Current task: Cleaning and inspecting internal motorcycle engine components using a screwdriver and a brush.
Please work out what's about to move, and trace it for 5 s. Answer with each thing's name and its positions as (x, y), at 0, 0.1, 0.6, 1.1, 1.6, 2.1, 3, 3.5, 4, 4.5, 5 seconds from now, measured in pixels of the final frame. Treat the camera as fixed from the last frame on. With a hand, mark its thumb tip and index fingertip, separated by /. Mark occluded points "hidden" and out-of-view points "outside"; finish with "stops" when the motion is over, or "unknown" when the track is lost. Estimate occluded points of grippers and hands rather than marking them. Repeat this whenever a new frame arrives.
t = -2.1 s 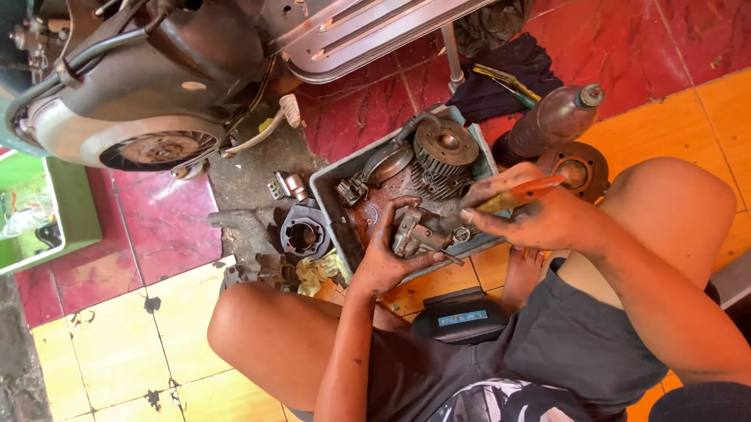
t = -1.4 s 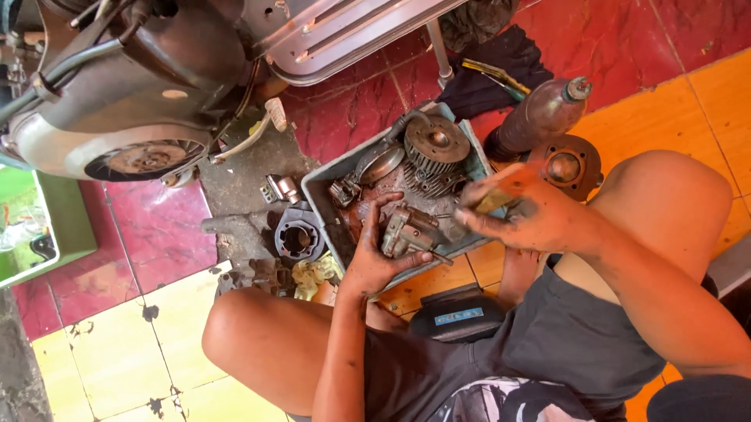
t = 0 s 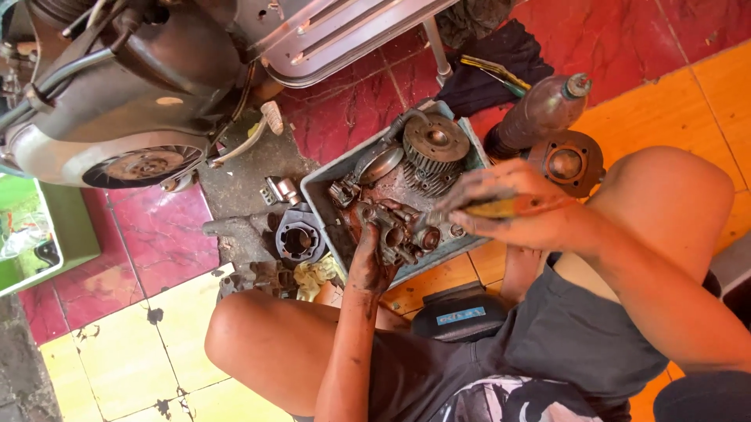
metal carburetor: (397, 232) (394, 232) (398, 231) (397, 232) (375, 217) (377, 213) (370, 209) (365, 206) stops
paintbrush with yellow and red handle: (490, 210) (494, 208) (508, 200) (513, 199) (487, 229) (425, 268) (427, 240) (432, 240) (426, 254) (429, 233) (425, 246)
left hand: (366, 222)/(395, 204) (367, 220)/(395, 206) (372, 229)/(394, 219) (365, 215)/(404, 200) (342, 207)/(378, 195) (345, 205)/(384, 190) (332, 207)/(373, 188) (326, 208)/(364, 188) (318, 207)/(360, 189) (314, 204)/(357, 183) (328, 206)/(368, 191)
right hand: (450, 225)/(448, 228) (452, 220)/(446, 222) (461, 227)/(459, 228) (461, 222)/(462, 223) (446, 244)/(445, 241) (406, 266)/(404, 257) (415, 242)/(409, 242) (421, 242)/(414, 244) (412, 254)/(408, 261) (419, 241)/(411, 244) (417, 257)/(409, 254)

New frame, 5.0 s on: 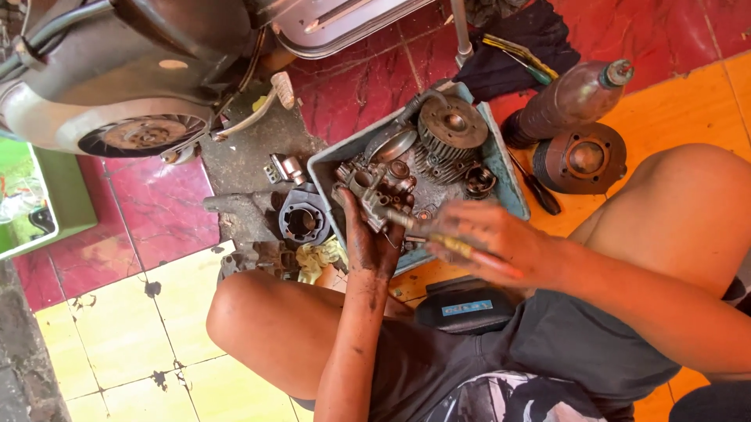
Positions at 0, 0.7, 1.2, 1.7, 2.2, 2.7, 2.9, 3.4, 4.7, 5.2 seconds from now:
metal carburetor: (375, 191) (372, 189) (381, 193) (383, 194) (386, 197) (391, 204) (395, 210) (401, 240) (394, 225) (389, 228)
paintbrush with yellow and red handle: (446, 240) (453, 226) (454, 236) (454, 248) (458, 232) (486, 231) (518, 216) (545, 193) (505, 199) (505, 203)
left hand: (339, 191)/(381, 176) (398, 217)/(360, 180) (401, 216)/(363, 189) (386, 207)/(358, 184) (369, 201)/(365, 184) (374, 200)/(384, 177) (382, 216)/(384, 191) (375, 246)/(407, 205) (348, 195)/(389, 204) (353, 205)/(395, 202)
right hand: (437, 252)/(428, 247) (441, 247)/(443, 249) (445, 249)/(433, 233) (449, 251)/(442, 242) (442, 242)/(430, 233) (459, 246)/(448, 234) (474, 239)/(467, 241) (506, 201)/(497, 202) (478, 207)/(478, 217) (480, 225)/(480, 232)

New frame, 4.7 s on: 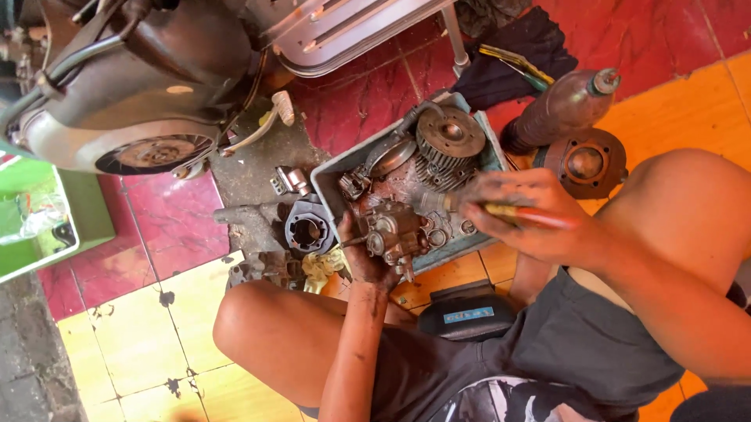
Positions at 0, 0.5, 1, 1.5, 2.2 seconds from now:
metal carburetor: (393, 232) (388, 235) (384, 238) (385, 237) (403, 246)
paintbrush with yellow and red handle: (493, 209) (492, 213) (503, 215) (491, 217) (508, 250)
left hand: (348, 203)/(388, 212) (352, 213)/(394, 211) (353, 227)/(393, 212) (354, 227)/(396, 214) (374, 221)/(395, 213)
right hand: (467, 217)/(468, 226) (468, 234)/(468, 241) (474, 235)/(467, 212) (480, 248)/(462, 214) (492, 285)/(475, 268)

